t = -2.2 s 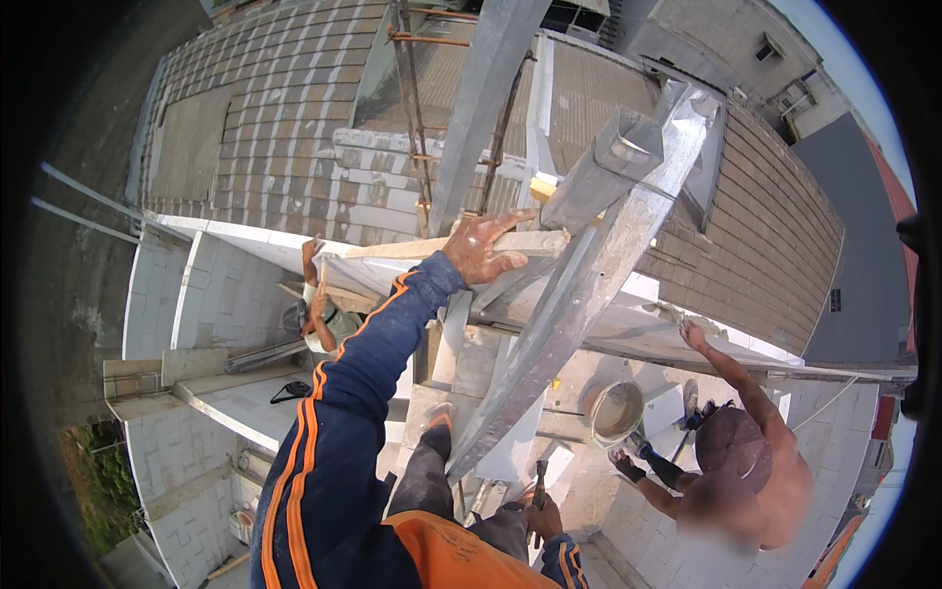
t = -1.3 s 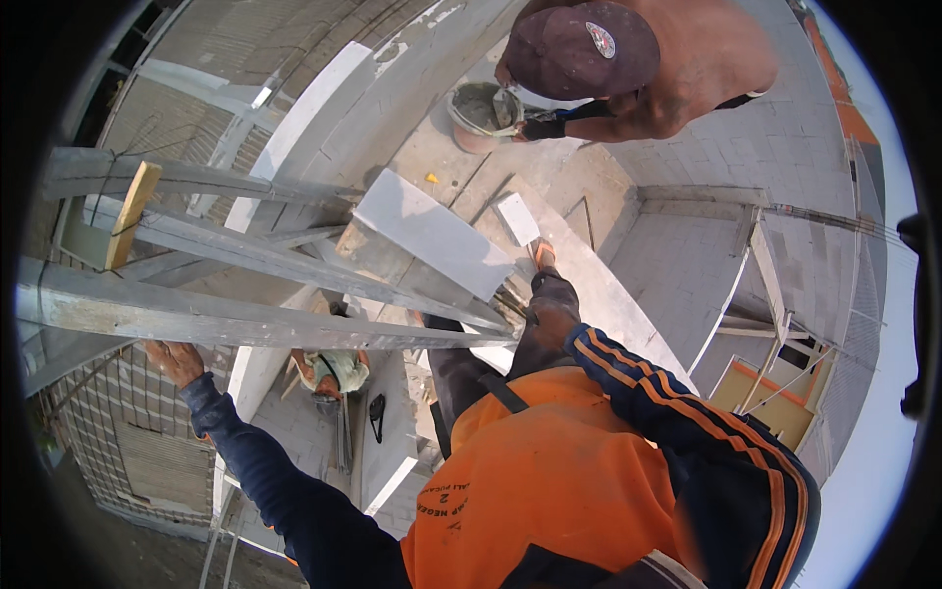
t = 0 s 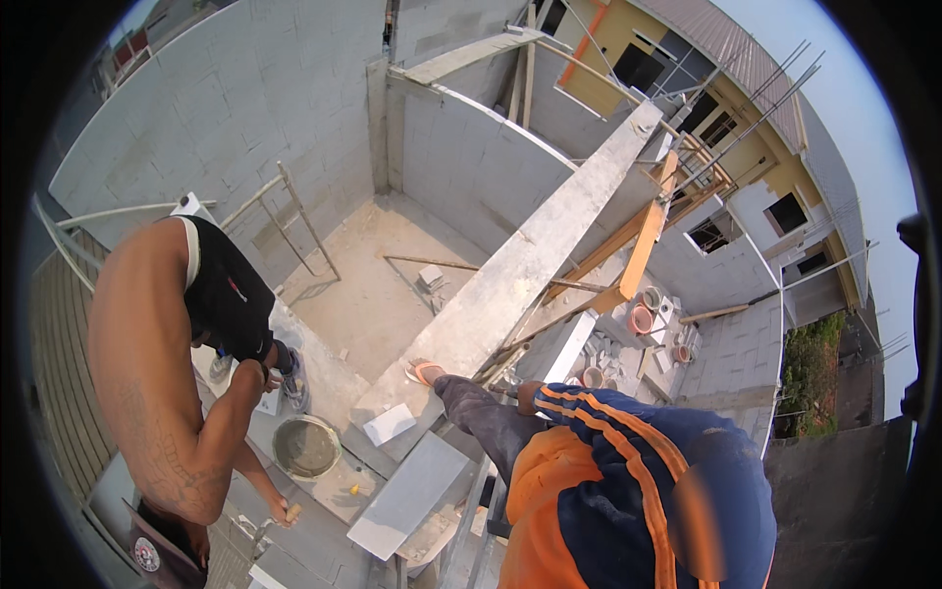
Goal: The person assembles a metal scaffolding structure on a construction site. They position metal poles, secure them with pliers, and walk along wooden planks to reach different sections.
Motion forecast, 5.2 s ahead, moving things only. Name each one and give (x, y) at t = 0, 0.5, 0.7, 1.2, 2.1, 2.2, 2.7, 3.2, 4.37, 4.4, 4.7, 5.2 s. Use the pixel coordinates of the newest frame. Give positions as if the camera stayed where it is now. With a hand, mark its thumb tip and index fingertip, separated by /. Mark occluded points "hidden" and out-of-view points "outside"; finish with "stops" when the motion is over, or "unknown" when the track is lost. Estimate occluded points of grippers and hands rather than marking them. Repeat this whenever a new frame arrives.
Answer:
pliers with orange and black handles: (508, 390) (482, 337) (488, 321) (480, 328) (416, 448) (421, 457) (450, 515) (480, 552) (475, 522) (475, 522) (475, 520) (474, 514)
left hand: (199, 343)/(164, 320) (273, 401)/(248, 380) (314, 392)/(299, 372) (407, 481)/(392, 481) outside outside outside/(476, 586) (508, 546)/(513, 539) (534, 571)/(535, 575) (535, 571)/(536, 577) (529, 577)/(529, 582) (517, 547)/(518, 538)
right hand: (522, 397)/(525, 395) (497, 353)/(501, 349) (504, 334)/(507, 330) (499, 334)/(503, 335) (431, 442)/(428, 445) (436, 451)/(431, 451) (459, 507)/(456, 503) (486, 546)/(485, 542) (485, 521)/(474, 518) (485, 521)/(474, 518) (487, 520)/(475, 515) (484, 514)/(469, 512)

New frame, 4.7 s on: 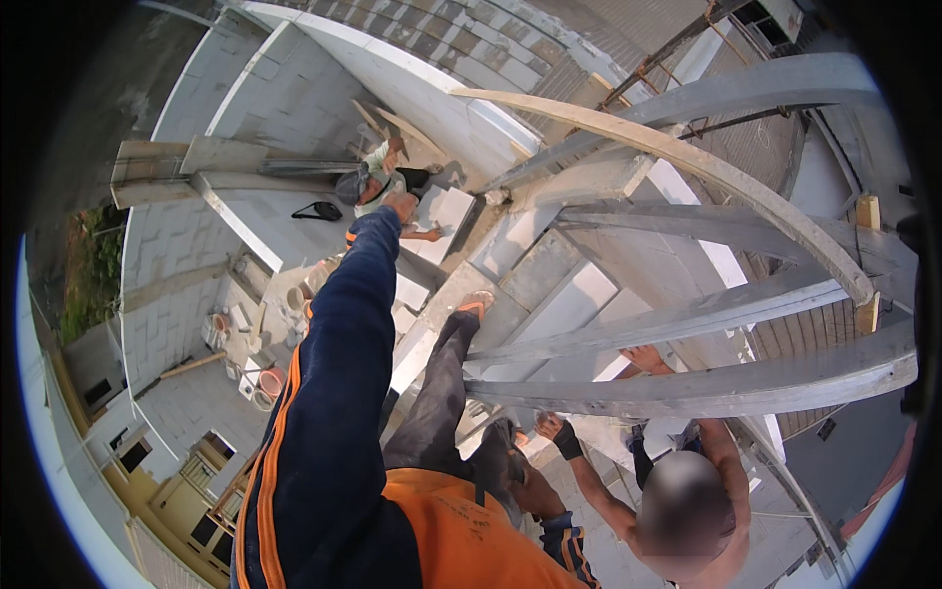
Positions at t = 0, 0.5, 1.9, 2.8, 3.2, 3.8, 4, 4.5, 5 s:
pliers with orange and black handles: (515, 462) (516, 469) (525, 470) (520, 466) (515, 463) (489, 412) (491, 419) (495, 436) (495, 440)
left hand: (415, 235)/(413, 217) (435, 300)/(430, 300) (463, 338)/(457, 323) (463, 336)/(457, 324) (461, 343)/(458, 332) (455, 358)/(455, 350) (459, 348)/(459, 339) (597, 234)/(579, 187) (627, 201)/(614, 179)
right hand: (507, 479)/(512, 457) (508, 485)/(518, 459) (523, 488)/(529, 463) (521, 486)/(526, 466) (510, 480)/(515, 458) (482, 443)/(486, 413) (483, 446)/(489, 415) (482, 461)/(492, 432) (487, 466)/(494, 436)

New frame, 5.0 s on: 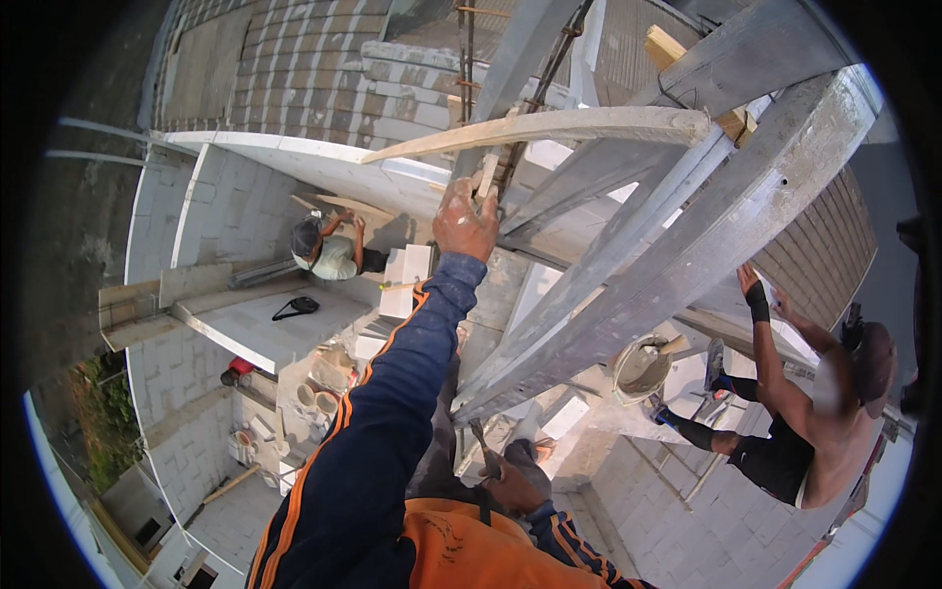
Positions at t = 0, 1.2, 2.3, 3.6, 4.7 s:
pliers with orange and black handles: (489, 456) (495, 451) (500, 461) (500, 460) (523, 471)
left hand: (495, 195)/(476, 182) (481, 268)/(472, 249) (498, 230)/(470, 183) (626, 167)/(632, 117) (386, 328)/(384, 330)
right hand: (488, 482)/(489, 453) (495, 481)/(493, 462) (497, 487)/(502, 473) (494, 484)/(498, 471) (517, 491)/(521, 473)

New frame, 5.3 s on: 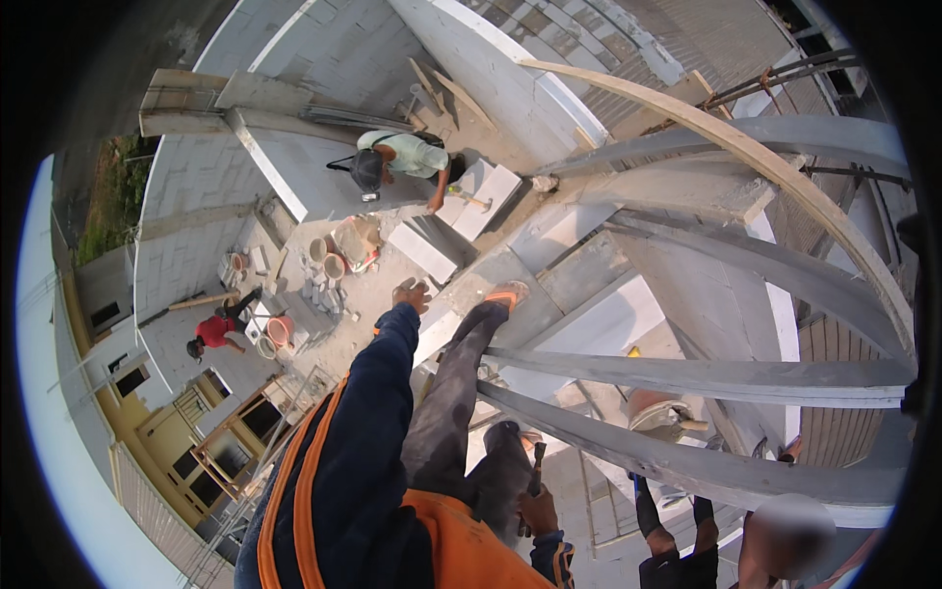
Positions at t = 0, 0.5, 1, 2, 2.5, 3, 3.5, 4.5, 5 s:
pliers with orange and black handles: (536, 477) (542, 472) (560, 448) (600, 385) (585, 336) (550, 250) (541, 255) (580, 306) (597, 330)
left hand: (422, 279)/(415, 279) (437, 306)/(429, 300) (525, 342)/(524, 326) (507, 408)/(523, 366) (514, 421)/(520, 362) (499, 429)/(504, 375) (485, 417)/(499, 370) (412, 299)/(383, 291) (426, 264)/(412, 258)
right hand: (521, 493)/(523, 491) (528, 490)/(530, 488) (549, 456)/(546, 453) (588, 394)/(591, 387) (577, 345)/(575, 335) (548, 254)/(547, 244) (535, 265)/(534, 253) (592, 352)/(594, 342) (594, 378)/(597, 370)

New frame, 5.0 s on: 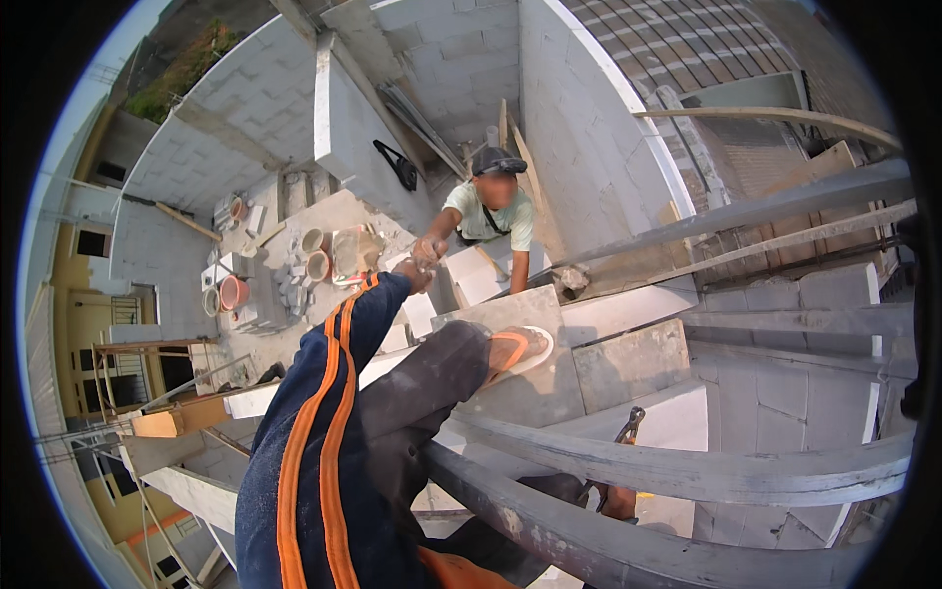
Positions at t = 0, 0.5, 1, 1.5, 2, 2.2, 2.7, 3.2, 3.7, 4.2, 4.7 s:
pliers with orange and black handles: (621, 446) (645, 492) hidden hidden hidden hidden outside outside outside outside outside
left hand: (431, 274)/(416, 261) (316, 171)/(366, 172) unknown
right hand: (595, 509)/(601, 499) (640, 487)/(645, 479) unknown

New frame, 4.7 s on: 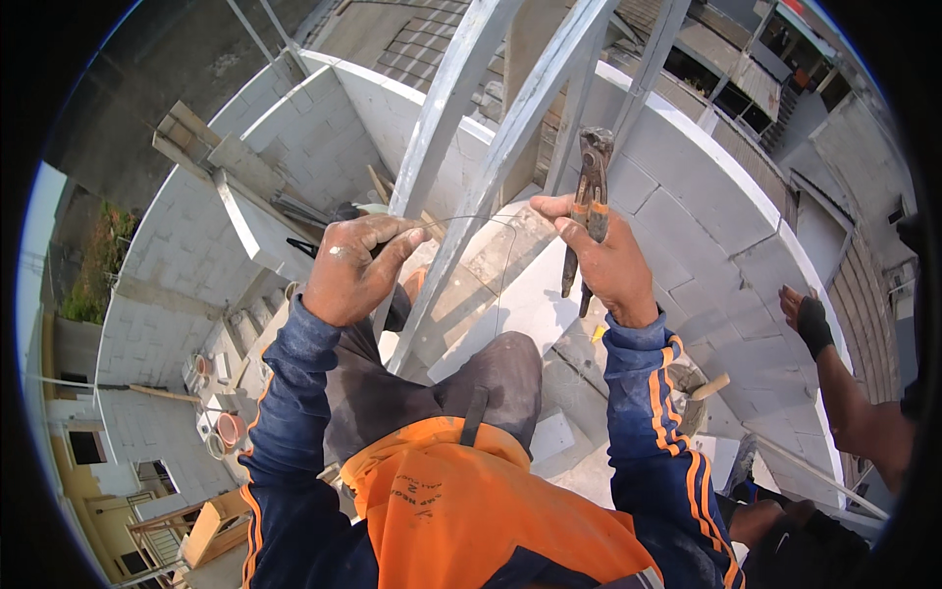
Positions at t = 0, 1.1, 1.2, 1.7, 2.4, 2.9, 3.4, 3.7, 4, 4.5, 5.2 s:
pliers with orange and black handles: (590, 203) (597, 183) (584, 180) (596, 179) (532, 188) (508, 197) (537, 193) (564, 196) (556, 170) (597, 104) outside
thin tie wire: (478, 216) (503, 245) (507, 245) (507, 229) (484, 217) (474, 211) (502, 183) (531, 172) (534, 151) outside hidden
left hand: (419, 235)/(420, 235) (487, 266)/(505, 257) (484, 239)/(509, 244) (477, 227)/(513, 231) (457, 204)/(483, 204) (465, 220)/(489, 221) (493, 189)/(513, 200) (517, 168)/(533, 185) (523, 136)/(542, 154) outside unknown
right hand: (559, 217)/(538, 204) (558, 167)/(554, 173) (535, 173)/(535, 177) (544, 178)/(550, 179) (501, 195)/(518, 189) (491, 191)/(508, 192) (515, 194)/(526, 182) (532, 187)/(542, 179) (535, 162)/(544, 152) (527, 69)/(529, 94) outside

